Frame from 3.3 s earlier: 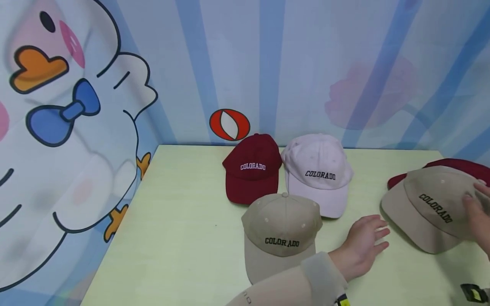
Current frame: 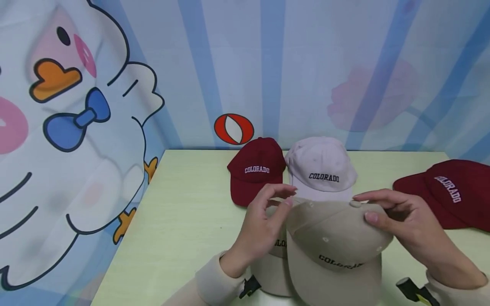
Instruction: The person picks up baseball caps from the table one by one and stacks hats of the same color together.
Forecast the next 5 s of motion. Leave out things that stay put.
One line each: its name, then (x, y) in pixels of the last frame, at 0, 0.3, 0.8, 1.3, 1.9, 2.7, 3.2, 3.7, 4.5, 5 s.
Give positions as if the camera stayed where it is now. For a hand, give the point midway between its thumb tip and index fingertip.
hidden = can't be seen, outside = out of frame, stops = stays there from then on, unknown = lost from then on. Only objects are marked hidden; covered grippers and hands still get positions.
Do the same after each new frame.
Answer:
beige baseball cap: (337, 248) (312, 253) (288, 249) (288, 246) (287, 245) (288, 246) (290, 247) (285, 244) stops
left hand: (290, 193) (286, 211) (270, 209) (267, 205) (271, 208) (272, 206) (292, 205) (331, 211) (371, 208) (377, 204)
right hand: (351, 202) (319, 207) (302, 210) (297, 207) (298, 204) (302, 206) (317, 204) (346, 205) (393, 202) (435, 194)

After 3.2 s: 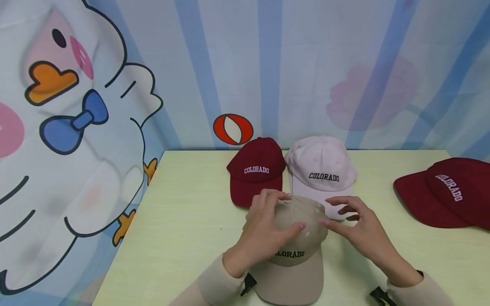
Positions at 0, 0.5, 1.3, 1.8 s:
left hand: (292, 206) (331, 211) (372, 208) (377, 204)
right hand: (317, 205) (347, 205) (393, 202) (436, 193)

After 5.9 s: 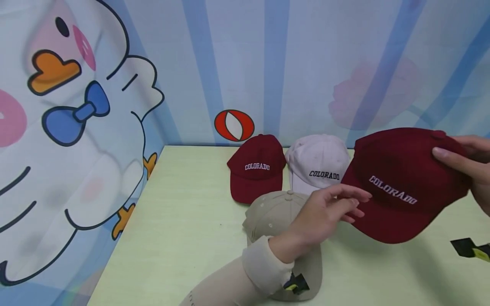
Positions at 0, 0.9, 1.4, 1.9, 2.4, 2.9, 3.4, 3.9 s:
dark red baseball cap: (400, 183) (326, 184) (290, 168) (269, 151) (255, 153) (253, 167) (252, 172) (254, 172)
left hand: (353, 195) (297, 140) (262, 135) (242, 122) (234, 125) (234, 139) (234, 145) (240, 149)
right hand: (416, 146) (331, 143) (294, 131) (280, 121) (267, 128) (263, 143) (267, 151) (269, 160)

